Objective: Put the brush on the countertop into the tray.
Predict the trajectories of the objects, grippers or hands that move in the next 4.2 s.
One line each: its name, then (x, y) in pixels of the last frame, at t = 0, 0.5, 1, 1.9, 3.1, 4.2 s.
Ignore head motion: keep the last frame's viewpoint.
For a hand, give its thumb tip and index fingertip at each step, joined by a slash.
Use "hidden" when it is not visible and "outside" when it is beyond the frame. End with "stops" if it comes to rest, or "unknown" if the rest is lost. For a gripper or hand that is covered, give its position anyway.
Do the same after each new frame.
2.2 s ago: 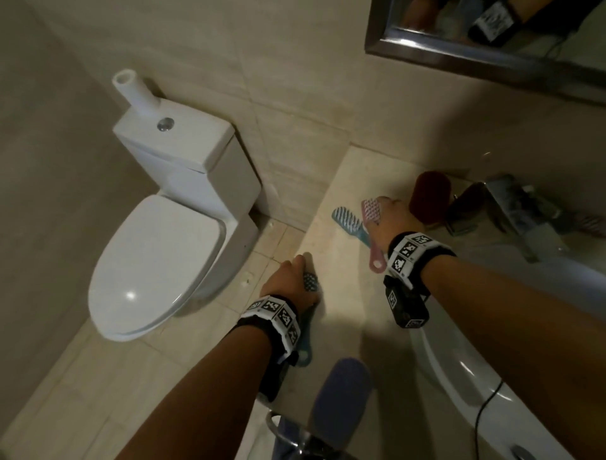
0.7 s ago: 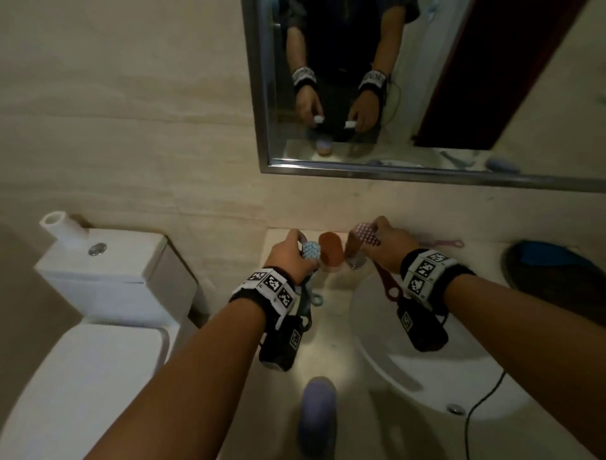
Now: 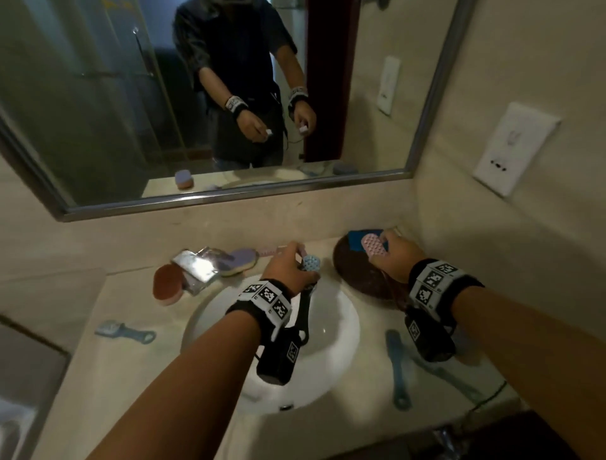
dark teal scrub brush: (306, 296) (333, 285) (346, 265) stops
pink scrub brush: (385, 270) (400, 270) (383, 259) (360, 261) stops
left hand: (320, 275)/(307, 258) (341, 264)/(333, 254) (358, 252)/(340, 241) (350, 254)/(339, 244) (294, 252)/(285, 230) (29, 372)/(23, 341)
right hand: (369, 255)/(380, 243) (386, 258)/(395, 245) (369, 254)/(376, 241) (357, 253)/(361, 247) (344, 240)/(338, 226) (118, 323)/(125, 301)

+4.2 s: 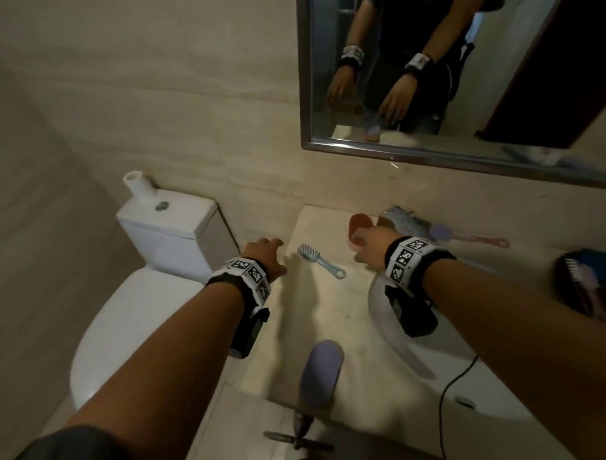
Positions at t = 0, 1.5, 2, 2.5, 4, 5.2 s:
light blue scrub brush: (322, 262) (319, 261) (322, 247) (440, 255) outside outside
left hand: (286, 268)/(279, 241) (305, 264)/(301, 250) (307, 252)/(305, 237) (419, 257)/(419, 237) outside (590, 282)/(576, 256)
right hand: (354, 257)/(355, 239) (331, 267)/(331, 260) (336, 255)/(338, 253) (452, 266)/(440, 257) outside outside

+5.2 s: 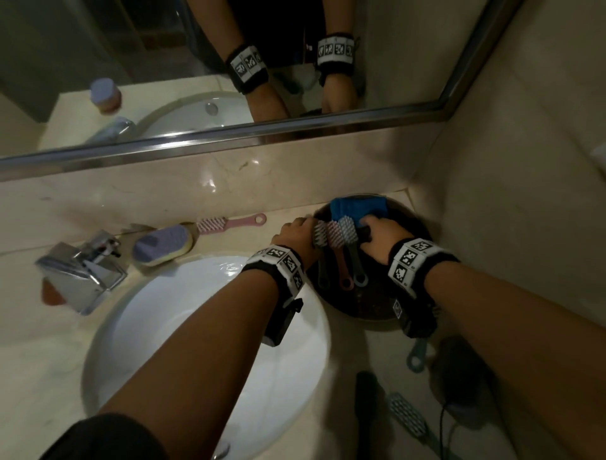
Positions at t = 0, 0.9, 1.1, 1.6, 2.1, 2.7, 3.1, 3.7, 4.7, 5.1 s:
teal scrub brush: (365, 415) (365, 415) (365, 415) (364, 383) (366, 398) (368, 406) (355, 419) (387, 434) (349, 267) (349, 245)
light green scrub brush: (423, 432) (423, 432) (423, 432) (404, 405) (401, 406) (398, 413) (411, 433) (462, 405) (441, 279) (416, 263)
left hand: (320, 253)/(313, 219) (328, 351)/(319, 302) (356, 421)/(345, 363) (386, 422)/(373, 377) (380, 430)/(371, 394) (373, 431)/(364, 403) (364, 456)/(355, 407) outside/(394, 405) (357, 279)/(354, 255) (355, 255)/(345, 234)
right hand: (362, 242)/(361, 224) (411, 351)/(400, 310) (430, 420)/(416, 378) (418, 438)/(406, 400) (407, 442)/(407, 407) (408, 439)/(404, 406) outside/(420, 423) (468, 433)/(477, 389) (428, 273)/(438, 247) (397, 244)/(407, 226)

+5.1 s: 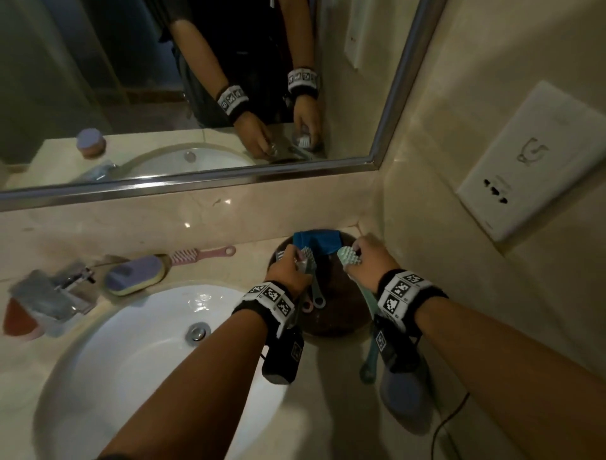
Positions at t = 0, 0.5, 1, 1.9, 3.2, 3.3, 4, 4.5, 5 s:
teal scrub brush: (305, 267) (308, 260) (314, 268) (326, 272) stops
light green scrub brush: (361, 282) (347, 269) (338, 271) stops
blue scrub brush: (371, 357) (371, 357) (371, 357) (371, 357) (371, 357) (375, 344) (371, 346) (350, 355) (346, 343)
left hand: (310, 276)/(302, 259) (316, 260)/(303, 252) (323, 252)/(306, 244) (313, 262)/(307, 247) (347, 331)/(347, 301) (352, 344)/(353, 317) (373, 385)/(366, 350) (333, 376)/(326, 357) (332, 359)/(325, 352)
right hand: (344, 266)/(353, 251) (334, 254)/(345, 243) (328, 248)/(340, 241) (329, 256)/(338, 246) (381, 326)/(377, 298) (383, 334)/(380, 308) (380, 328)/(380, 312) (380, 354)/(368, 341) (372, 342)/(366, 326)

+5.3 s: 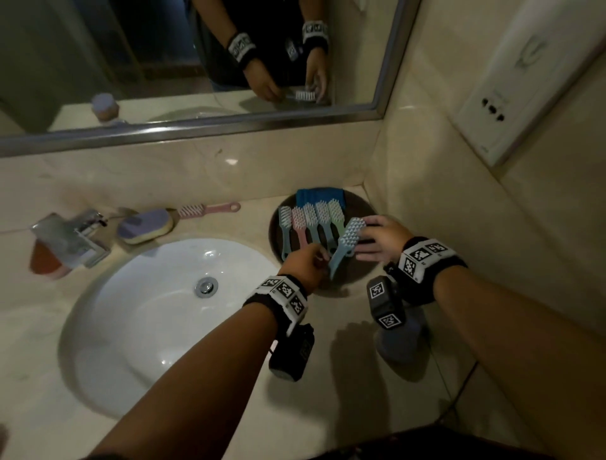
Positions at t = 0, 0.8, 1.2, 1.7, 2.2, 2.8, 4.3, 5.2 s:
blue scrub brush: (343, 248) (347, 208) (359, 224) (347, 227) (347, 221) (345, 222) hidden hidden
left hand: (321, 271)/(328, 261) (338, 223)/(335, 210) (308, 239)/(307, 209) (306, 241)/(306, 210) (315, 238)/(316, 210) (337, 236)/(335, 203) (210, 238)/(193, 201) (193, 224)/(198, 201)
right hand: (356, 233)/(357, 222) (347, 203)/(347, 176) (361, 212)/(359, 203) (347, 222)/(344, 218) (340, 221)/(345, 210) (336, 225)/(338, 208) (259, 195)/(244, 178) (225, 218)/(218, 203)

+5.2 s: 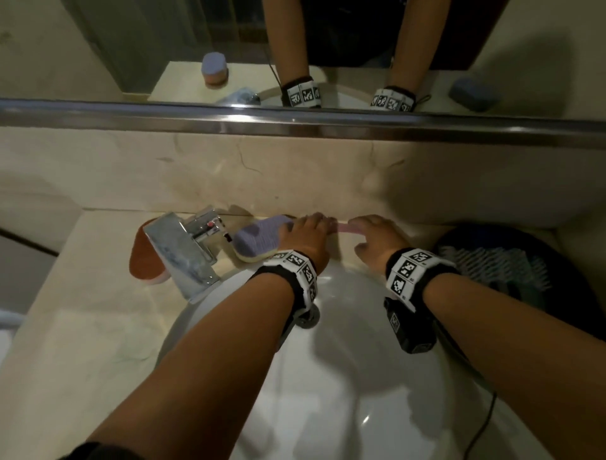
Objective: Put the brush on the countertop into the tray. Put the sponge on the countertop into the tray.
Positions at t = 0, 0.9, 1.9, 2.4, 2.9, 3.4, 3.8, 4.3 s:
pink scrub brush: (338, 227) (369, 246) outside (590, 285) (572, 298) outside hidden hidden
left hand: (322, 247)/(329, 214) (332, 253)/(348, 225) (569, 284)/(564, 260) (526, 306)/(530, 257) (516, 312)/(531, 268) (486, 279)/(481, 214) (267, 324)/(243, 215) outside
right hand: (361, 245)/(349, 221) (387, 248)/(380, 244) outside/(593, 282) (571, 297)/(584, 292) (569, 298)/(565, 292) (594, 264)/(574, 223) (437, 267)/(408, 178) outside

